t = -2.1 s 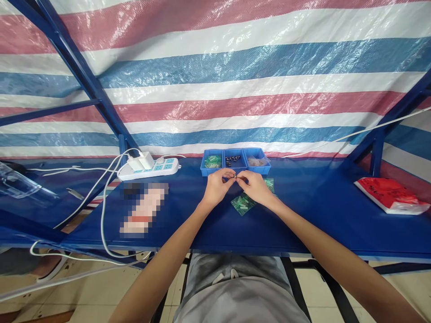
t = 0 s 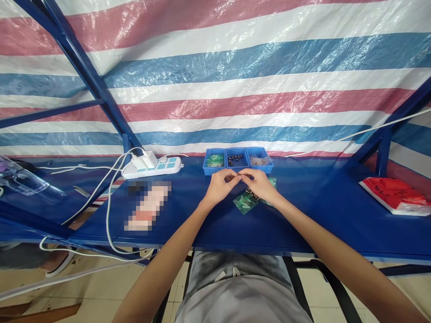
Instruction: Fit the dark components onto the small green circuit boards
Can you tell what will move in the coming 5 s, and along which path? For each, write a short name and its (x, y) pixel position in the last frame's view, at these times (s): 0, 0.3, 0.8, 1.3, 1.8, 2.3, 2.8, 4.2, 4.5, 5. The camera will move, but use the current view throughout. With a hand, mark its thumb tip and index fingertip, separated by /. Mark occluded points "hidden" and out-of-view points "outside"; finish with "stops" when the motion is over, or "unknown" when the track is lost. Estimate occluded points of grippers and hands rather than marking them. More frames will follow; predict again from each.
small dark component: (240, 176) (240, 175) (241, 177) (240, 177) (239, 176) (238, 173) (242, 157) hidden hidden hidden
left hand: (241, 176)/(239, 181) (241, 176)/(239, 180) (242, 183)/(240, 181) (239, 182)/(240, 176) (237, 175)/(240, 177) (237, 174)/(239, 180) (230, 176)/(233, 174) (230, 177)/(234, 178) (231, 178)/(235, 179) (238, 184)/(236, 183)
right hand: (241, 176)/(236, 178) (241, 176)/(236, 179) (241, 175)/(241, 183) (241, 177)/(239, 183) (240, 177)/(239, 179) (240, 175)/(238, 172) (241, 154)/(243, 153) (245, 187)/(246, 194) (245, 182)/(244, 189) (243, 175)/(240, 180)

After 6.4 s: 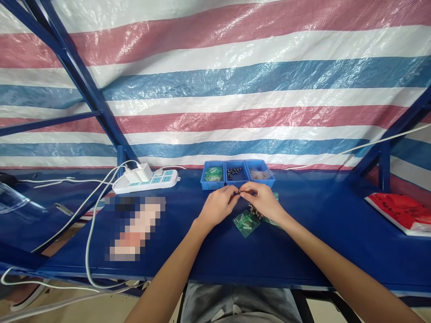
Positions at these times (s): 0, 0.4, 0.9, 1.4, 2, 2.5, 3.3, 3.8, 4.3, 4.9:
right hand: (242, 193)/(239, 194) (241, 194)/(239, 196) (242, 191)/(241, 198) (241, 193)/(242, 200) (240, 192)/(240, 194) (241, 192)/(238, 195) (241, 193)/(242, 200) (240, 193)/(239, 199) (242, 190)/(241, 202) (242, 194)/(240, 196)

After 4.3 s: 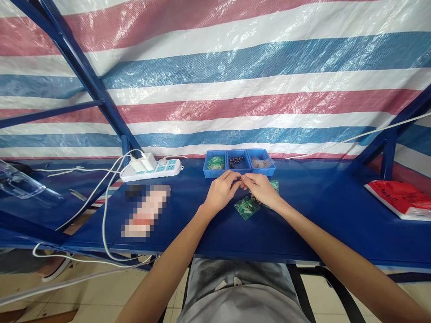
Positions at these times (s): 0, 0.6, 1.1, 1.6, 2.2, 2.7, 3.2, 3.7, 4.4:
left hand: (240, 182)/(242, 178) (237, 178)/(240, 179) (233, 177)/(235, 175) (235, 179)/(237, 179) (235, 181)/(237, 181) (240, 189)/(238, 188) (242, 184)/(239, 184) (240, 181)/(240, 180) (240, 181)/(241, 177)
right hand: (242, 177)/(241, 188) (242, 180)/(240, 182) (245, 158)/(243, 151) (251, 192)/(253, 192) (251, 190)/(249, 194) (246, 183)/(244, 186) (244, 180)/(242, 184) stops

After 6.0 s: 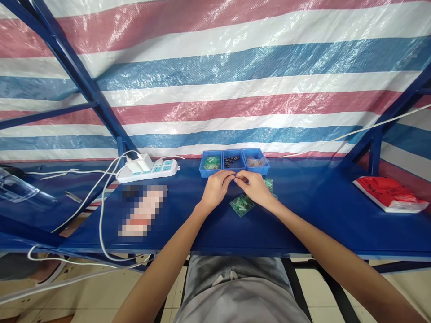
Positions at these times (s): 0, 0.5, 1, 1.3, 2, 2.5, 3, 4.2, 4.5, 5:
left hand: (232, 176)/(237, 174) (232, 177)/(237, 175) (234, 179)/(236, 176) (232, 176)/(235, 175) (233, 177)/(236, 176) (235, 179)/(238, 177) (232, 177)/(236, 177) (232, 184)/(235, 184) (233, 185)/(235, 184) (236, 185)/(235, 184)
right hand: (236, 179)/(234, 182) (238, 179)/(235, 183) (240, 180)/(234, 181) (239, 180)/(233, 181) (236, 179)/(236, 183) (240, 176)/(237, 179) (235, 177)/(234, 182) (247, 183)/(243, 186) (246, 181)/(240, 182) (240, 180)/(234, 182)

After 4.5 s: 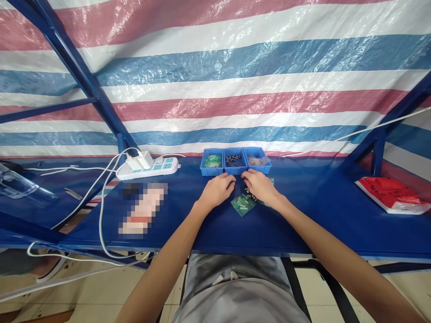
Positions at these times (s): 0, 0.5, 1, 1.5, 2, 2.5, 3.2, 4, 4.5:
left hand: (234, 184)/(236, 183) (237, 184)/(236, 182) (236, 181)/(237, 180) (236, 180)/(237, 179) (234, 177)/(238, 176) (236, 178)/(238, 175) (235, 175)/(241, 173) (235, 175)/(238, 168) (233, 173)/(238, 173)
right hand: (247, 180)/(241, 180) (241, 179)/(235, 180) (241, 177)/(237, 177) (239, 178)/(237, 177) (236, 177)/(235, 180) (237, 175)/(237, 179) (239, 174)/(239, 183) (239, 176)/(238, 182) (237, 178)/(237, 183)

